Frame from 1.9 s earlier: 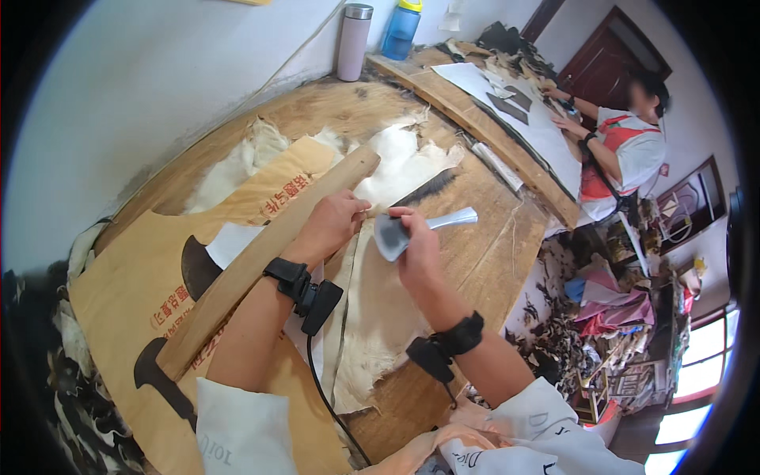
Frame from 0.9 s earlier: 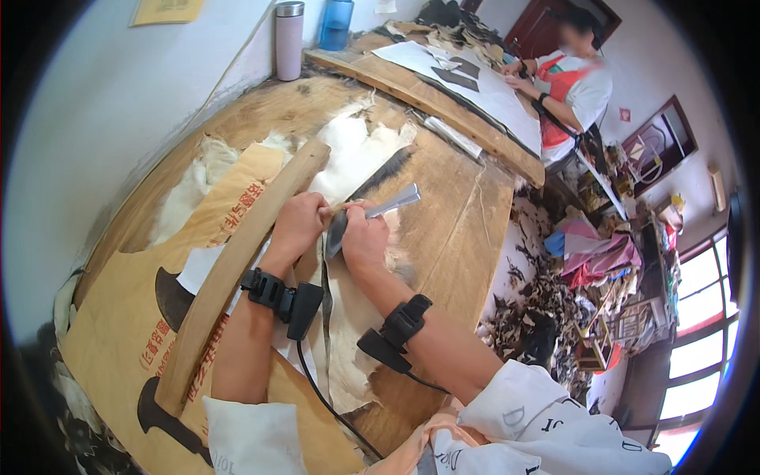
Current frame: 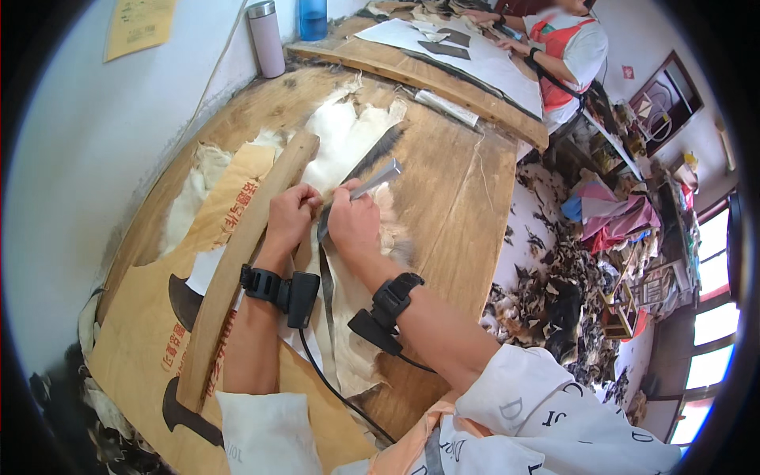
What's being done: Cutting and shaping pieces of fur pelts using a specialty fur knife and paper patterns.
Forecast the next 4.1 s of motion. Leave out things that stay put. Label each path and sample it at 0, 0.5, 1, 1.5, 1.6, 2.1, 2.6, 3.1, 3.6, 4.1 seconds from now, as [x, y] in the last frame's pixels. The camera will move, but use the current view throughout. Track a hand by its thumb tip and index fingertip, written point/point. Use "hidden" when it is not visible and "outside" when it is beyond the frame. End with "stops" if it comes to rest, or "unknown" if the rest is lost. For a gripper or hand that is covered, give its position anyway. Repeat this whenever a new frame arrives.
silver fur knife: [350, 196] [348, 203] [391, 178] [437, 150] [423, 149] [440, 152] stops
needle with thread: hidden hidden hidden hidden hidden [477, 149] [482, 141] [405, 105] [313, 167] [327, 210]
small cream fur pelt piece: [356, 297] [355, 297] [342, 287] [342, 287] [342, 287] [342, 287] [342, 287] [342, 287] [342, 287] [364, 260]
left hand: [316, 195]/[319, 199] [311, 199]/[315, 200] [376, 171]/[394, 134] [259, 269]/[270, 270] [267, 265]/[278, 267] [327, 221]/[339, 224] [366, 215]/[375, 216] [390, 258]/[406, 263] [297, 259]/[294, 263] [330, 236]/[325, 246]
right hand: [343, 189]/[342, 192] [339, 201]/[340, 201] [343, 189]/[335, 193] [418, 162]/[413, 151] [413, 166]/[407, 152] [469, 128]/[472, 121] [478, 122]/[481, 121] [409, 110]/[407, 114] [315, 162]/[311, 165] [336, 206]/[332, 206]

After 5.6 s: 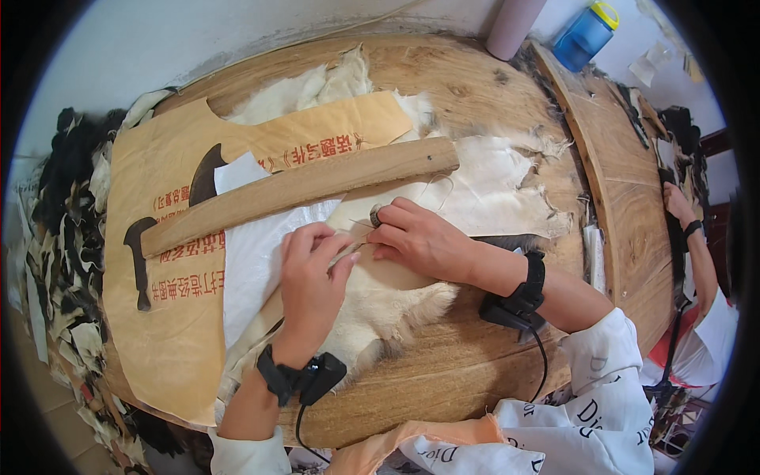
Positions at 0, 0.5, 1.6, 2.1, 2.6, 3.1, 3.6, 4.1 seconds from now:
needle with thread: [366, 237] [331, 260] [325, 252] [329, 255] [331, 249] [325, 248] [322, 249] [323, 255]
small cream fur pelt piece: [374, 297] [361, 303] [364, 304] [354, 305] [356, 300] [360, 301] [358, 302] [355, 308]
left hand: [350, 258]/[345, 244] [329, 284]/[320, 269] [325, 276]/[319, 263] [320, 269]/[321, 260] [325, 272]/[323, 261] [321, 274]/[320, 265] stops
right hand: [380, 257]/[381, 243] [353, 266]/[345, 254] [347, 268]/[336, 249] [343, 261]/[339, 255] [345, 247]/[339, 242] [339, 244]/[340, 240] [339, 252]/[330, 234] [345, 268]/[332, 240]

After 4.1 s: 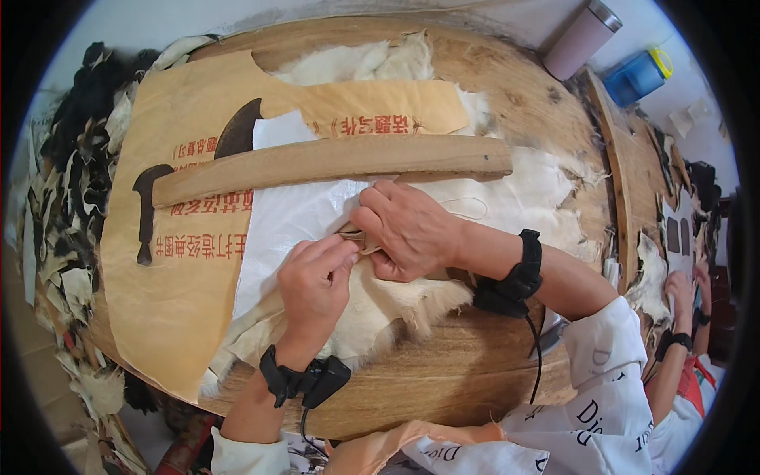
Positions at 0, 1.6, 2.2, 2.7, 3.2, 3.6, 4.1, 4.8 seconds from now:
needle with thread: [356, 236] [434, 252] [503, 395] [559, 427] [395, 290] [401, 269] [429, 237] [411, 293]
small cream fur pelt piece: [380, 297] [381, 288] [383, 283] [383, 281] [371, 290] stops
left hand: [350, 256]/[351, 247] [357, 256]/[367, 240] [356, 254]/[366, 237] [358, 255]/[368, 242] [385, 292]/[387, 280] [357, 242]/[350, 234] [356, 244]/[351, 242] [356, 258]/[354, 240]
right hand: [378, 253]/[371, 223] [443, 269]/[436, 267] [528, 390]/[532, 401] [627, 436]/[612, 413] [402, 288]/[407, 277] [415, 275]/[416, 258] [444, 265]/[440, 250] [425, 309]/[423, 298]

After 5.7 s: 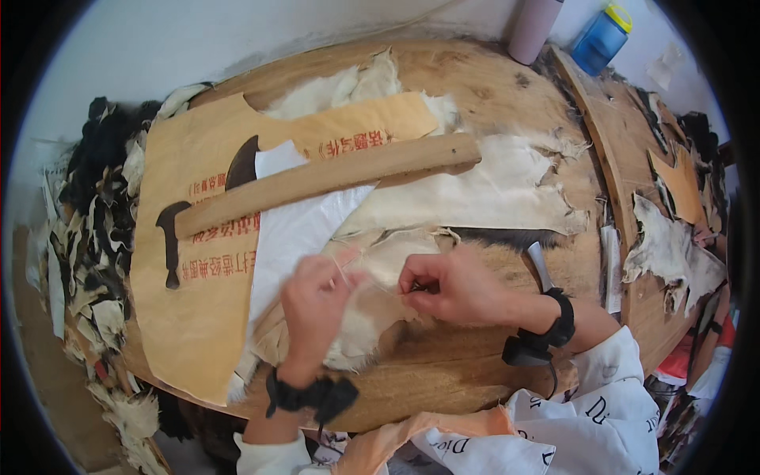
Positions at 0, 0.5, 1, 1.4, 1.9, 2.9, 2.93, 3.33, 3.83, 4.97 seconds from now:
needle with thread: [398, 289] [545, 264] [570, 283] [377, 264] [316, 290] [313, 287] [313, 287] [306, 288] [293, 289] hidden
small cream fur pelt piece: [374, 294] [374, 294] [374, 294] [374, 294] [369, 306] [367, 306] [367, 306] [363, 304] [359, 306] [350, 319]
left hand: [368, 283]/[366, 273] [350, 246]/[346, 243] [392, 238]/[389, 247] [273, 281]/[274, 274] [304, 316]/[297, 310] [301, 310]/[295, 293] [301, 309]/[296, 293] [298, 307]/[297, 296] [294, 309]/[295, 297] [296, 300]/[294, 292]
right hand: [410, 294]/[409, 285] [563, 286]/[564, 274] [580, 277]/[577, 262] [418, 277]/[396, 275] [334, 297]/[316, 286] [330, 285]/[314, 278] [330, 283]/[315, 276] [318, 283]/[314, 281] [309, 293]/[302, 276] [325, 314]/[305, 313]

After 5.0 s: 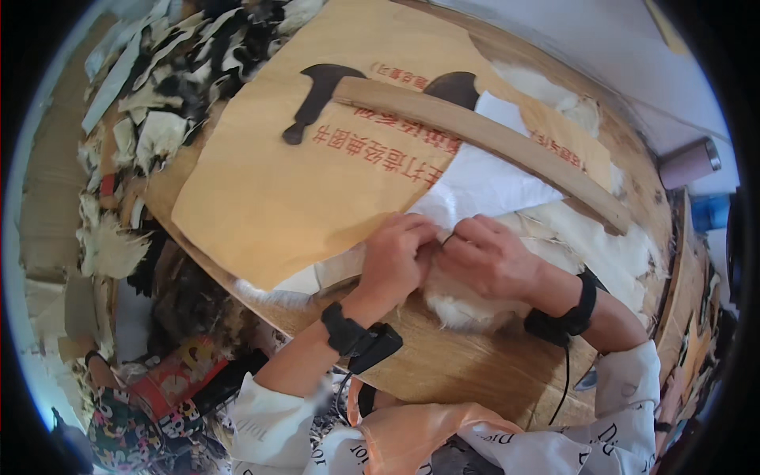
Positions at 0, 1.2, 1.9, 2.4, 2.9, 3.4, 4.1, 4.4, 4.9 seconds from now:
needle with thread: hidden [462, 256] [460, 336] [467, 267] [460, 261] [521, 291] [685, 341] [634, 366] hidden
small cream fur pelt piece: [475, 291] [490, 274] stops
left hand: [432, 242]/[436, 233] [452, 290]/[467, 280] [433, 242]/[431, 240] [435, 253]/[442, 242] [450, 290]/[471, 271] [450, 249]/[452, 238] [515, 297]/[538, 262] [502, 291]/[529, 234] [484, 220]/[480, 171]
right hand: [464, 274]/[451, 261] [475, 249]/[479, 244] [472, 367]/[470, 358] [469, 278]/[476, 270] [469, 253]/[472, 249] [525, 302]/[522, 293] [691, 339]/[696, 333] [636, 369]/[636, 366] [643, 331]/[657, 317]

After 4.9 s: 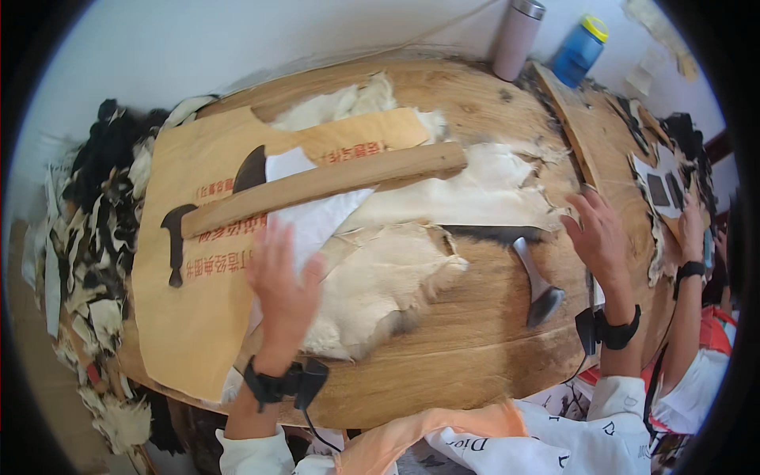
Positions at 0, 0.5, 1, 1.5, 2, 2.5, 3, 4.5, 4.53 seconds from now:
silver fur knife: [538, 284] [538, 284] [538, 284] [538, 284] [538, 284] [538, 284] [531, 281] [368, 280] [370, 279]
long wooden stick: [322, 182] [311, 188] [294, 165] [310, 215] [319, 212] stops
tan paper pattern with red print: [220, 230] [220, 233] [246, 232] [254, 233] [251, 234] [255, 231] [242, 245] stops
small cream fur pelt piece: [368, 281] [368, 281] [368, 281] [368, 281] [368, 281] [368, 281] [368, 281] [345, 320] [346, 320]
left hand: [316, 260]/[288, 227] [241, 260]/[264, 254] [383, 335]/[373, 285] [403, 326]/[398, 277] [360, 270]/[348, 296] [394, 303]/[397, 269] [418, 330]/[409, 276] [377, 337]/[374, 330] [378, 337]/[374, 329]
right hand: [568, 221]/[572, 198] [403, 186]/[383, 151] [428, 186]/[407, 140] [428, 223]/[414, 208] [446, 290]/[435, 276] [459, 281]/[448, 269] [528, 284]/[533, 266] [362, 306]/[353, 303] [364, 306]/[355, 302]

